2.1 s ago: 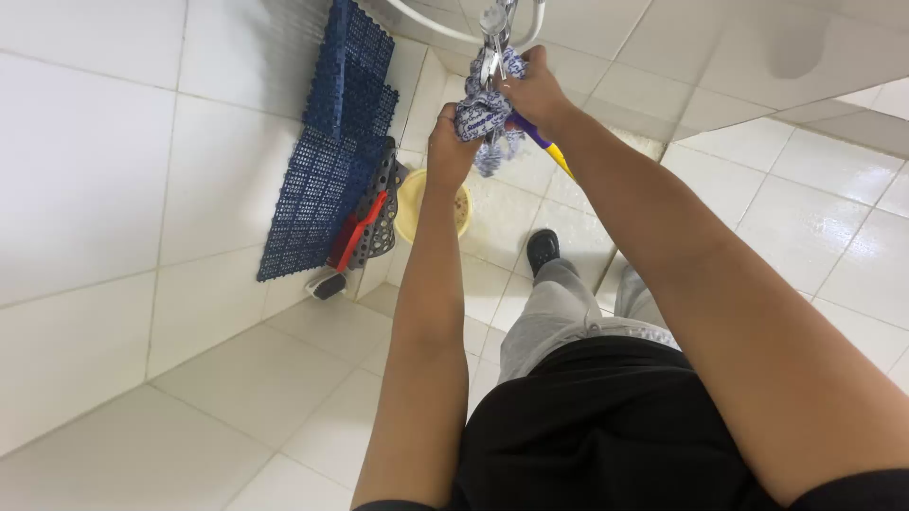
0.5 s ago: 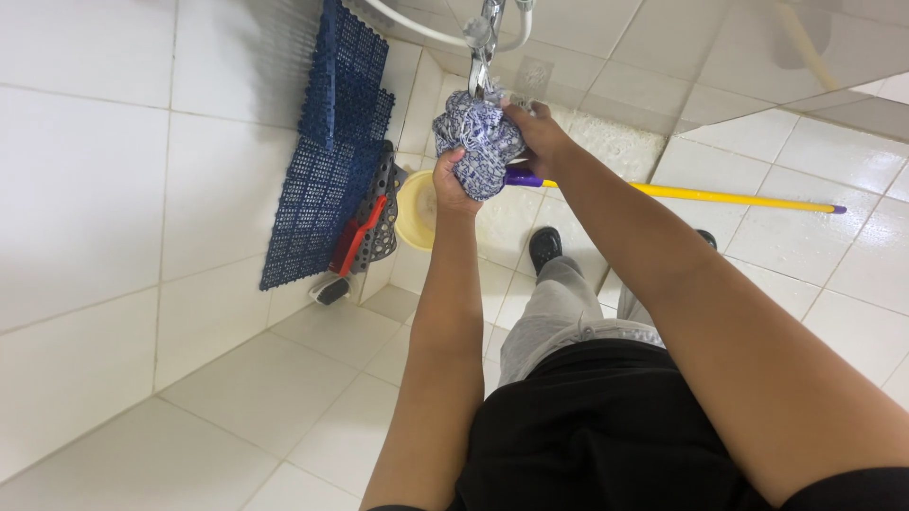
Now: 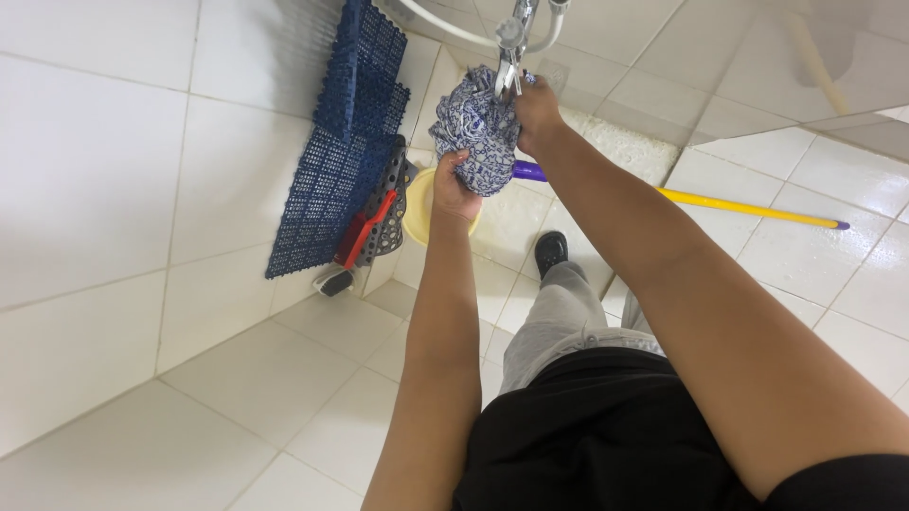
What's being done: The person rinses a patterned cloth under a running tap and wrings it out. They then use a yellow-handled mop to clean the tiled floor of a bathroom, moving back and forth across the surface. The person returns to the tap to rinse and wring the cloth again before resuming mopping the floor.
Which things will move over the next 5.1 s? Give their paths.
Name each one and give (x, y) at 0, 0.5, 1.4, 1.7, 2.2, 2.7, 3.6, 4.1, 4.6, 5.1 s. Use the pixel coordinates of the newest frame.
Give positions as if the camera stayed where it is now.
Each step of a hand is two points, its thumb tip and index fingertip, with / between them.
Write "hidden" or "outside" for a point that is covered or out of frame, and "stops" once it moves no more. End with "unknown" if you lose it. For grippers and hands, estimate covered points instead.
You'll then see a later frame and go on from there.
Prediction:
yellow-handled mop with blue-and-white cloth head: (479, 133) (472, 142) (503, 133) (516, 128) (504, 123) (502, 107) (521, 99) (491, 117) (481, 146) (485, 143)
left hand: (463, 153)/(472, 134) (463, 160)/(472, 134) (484, 90)/(501, 95) (500, 88)/(512, 95) (466, 71)/(504, 91) (520, 136)/(452, 92) (499, 117)/(499, 76) (481, 139)/(470, 97) (484, 164)/(452, 121) (470, 174)/(472, 148)
right hand: (515, 73)/(510, 74) (482, 114)/(502, 88) (508, 81)/(504, 90) (514, 76)/(516, 89) (489, 112)/(500, 72) (521, 54)/(519, 61) (530, 52)/(538, 64) (499, 65)/(498, 81) (470, 107)/(473, 120) (497, 110)/(493, 97)

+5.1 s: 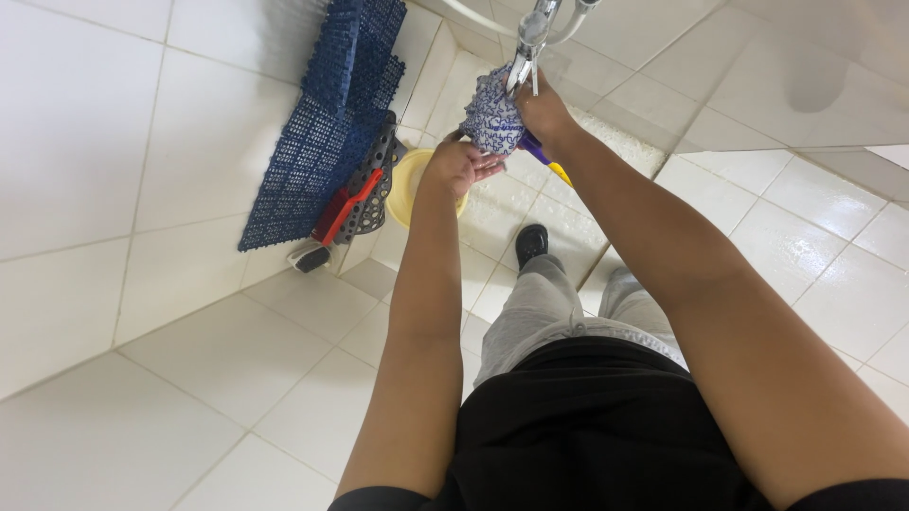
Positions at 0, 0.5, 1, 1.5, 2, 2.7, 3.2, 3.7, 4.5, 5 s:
yellow-handled mop with blue-and-white cloth head: (496, 118) (481, 152) (495, 163) (502, 162) (509, 149) (514, 134) (517, 132) (506, 135) (510, 150) (508, 153)
left hand: (477, 150)/(480, 125) (462, 112)/(484, 113) (486, 114)/(497, 125) (502, 119)/(480, 90) (476, 84)/(470, 85) (495, 95)/(487, 97) (494, 117)/(478, 94) (482, 111)/(463, 94) (521, 103)/(435, 71) (508, 119)/(491, 89)
right hand: (513, 82)/(509, 70) (465, 116)/(472, 103) (490, 102)/(496, 93) (510, 78)/(502, 80) (486, 142)/(530, 75) (520, 83)/(528, 79) (546, 38)/(552, 60) (485, 32)/(488, 68) (515, 75)/(495, 85) (499, 73)/(496, 68)

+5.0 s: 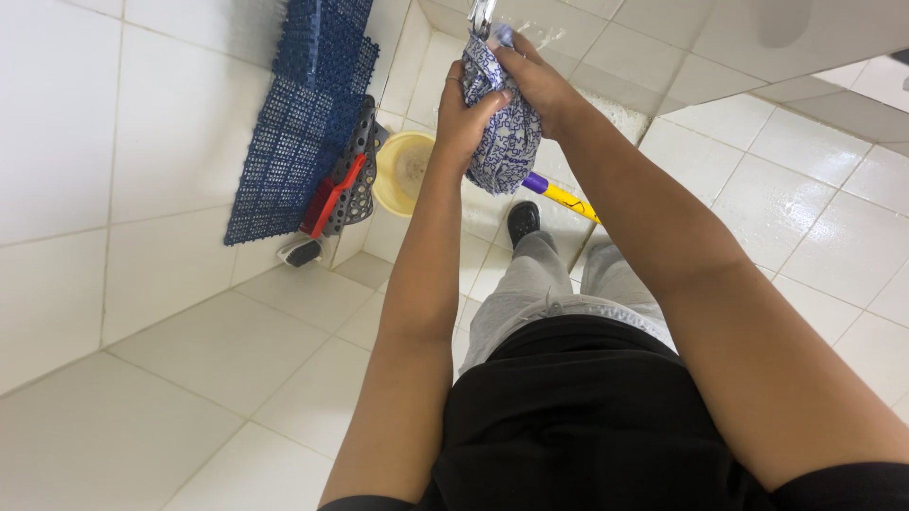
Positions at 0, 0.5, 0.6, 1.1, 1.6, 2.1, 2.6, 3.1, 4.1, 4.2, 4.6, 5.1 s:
yellow-handled mop with blue-and-white cloth head: (506, 131) (507, 132) (509, 131) (509, 129) (506, 129) (509, 127) (510, 127) (503, 118) (482, 102) (484, 102) (493, 110) (494, 120)
left hand: (505, 94)/(486, 62) (489, 66)/(477, 58) (490, 62)/(485, 58) (487, 58)/(471, 69) (500, 67)/(490, 49) (499, 67)/(482, 53) (484, 48)/(487, 51) (459, 53)/(442, 61) (474, 87)/(458, 89) (474, 85)/(459, 88) (478, 80)/(457, 89) (458, 81)/(447, 99)
right hand: (493, 44)/(490, 37) (483, 53)/(484, 59) (489, 45)/(488, 60) (504, 39)/(503, 61) (502, 32)/(485, 36) (493, 36)/(491, 57) (499, 18)/(498, 29) (495, 32)/(499, 51) (489, 68)/(503, 96) (492, 66)/(503, 93) (507, 61)/(505, 77) (537, 106)/(515, 115)

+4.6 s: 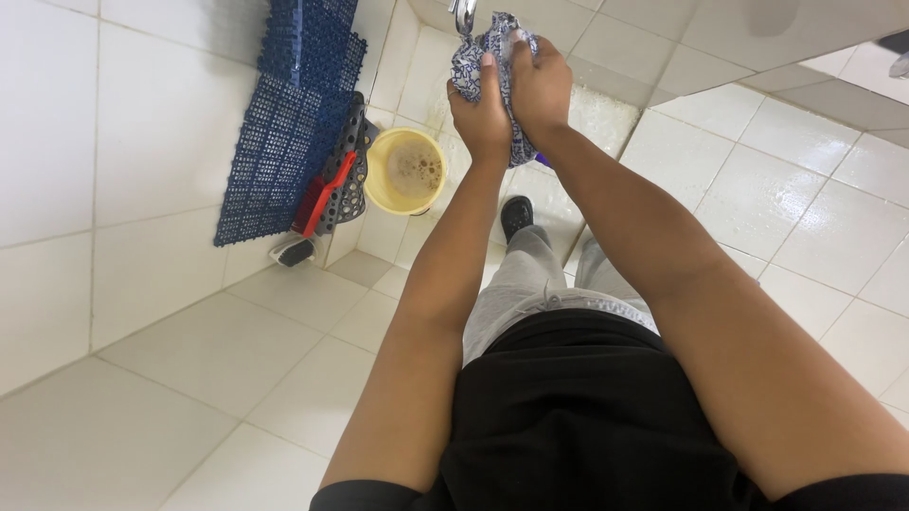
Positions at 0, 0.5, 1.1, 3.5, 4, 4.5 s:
yellow-handled mop with blue-and-white cloth head: (504, 88) (505, 100) (477, 119) outside outside outside
left hand: (488, 56)/(466, 67) (467, 59)/(455, 79) (439, 84)/(434, 106) outside outside outside
right hand: (519, 35)/(516, 53) (550, 83)/(527, 94) (545, 186)/(561, 185) unknown

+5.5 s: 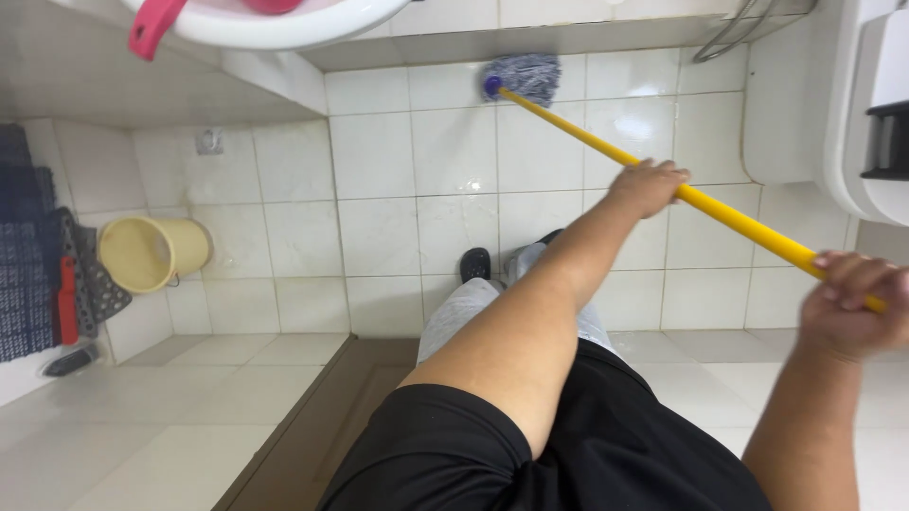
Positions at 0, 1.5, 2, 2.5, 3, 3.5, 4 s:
yellow-handled mop with blue-and-white cloth head: (508, 82) (609, 88) (544, 116) (394, 156) (342, 241) (516, 120) (651, 2)
left hand: (675, 200)/(687, 180) (816, 217)/(833, 192) (753, 180)/(758, 153) (542, 185)/(539, 165) (466, 225)/(456, 218) (746, 109)/(740, 85) (867, 113)/(881, 90)
right hand: outside/(867, 304) outside outside (665, 176)/(675, 197) (542, 173)/(555, 187) outside outside

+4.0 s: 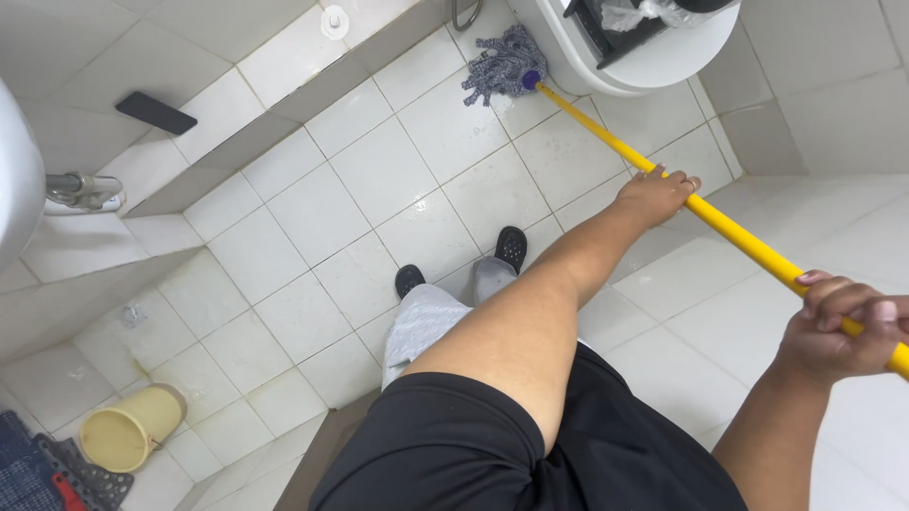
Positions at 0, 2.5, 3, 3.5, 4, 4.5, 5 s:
yellow-handled mop with blue-and-white cloth head: (516, 72) (441, 182) (233, 174) (192, 180) (334, 155) (421, 151) (242, 130)
left hand: (678, 203)/(691, 186) (620, 279)/(638, 270) (401, 208)/(407, 194) (377, 196)/(376, 181) (535, 230)/(541, 212) (617, 291)/(630, 287) (454, 175)/(458, 153)
right hand: (878, 304)/(851, 314) (808, 365)/(813, 376) (451, 210)/(456, 222) (421, 185)/(427, 194) (697, 314)/(679, 335) (844, 430)/(796, 439) (543, 217)/(551, 232)

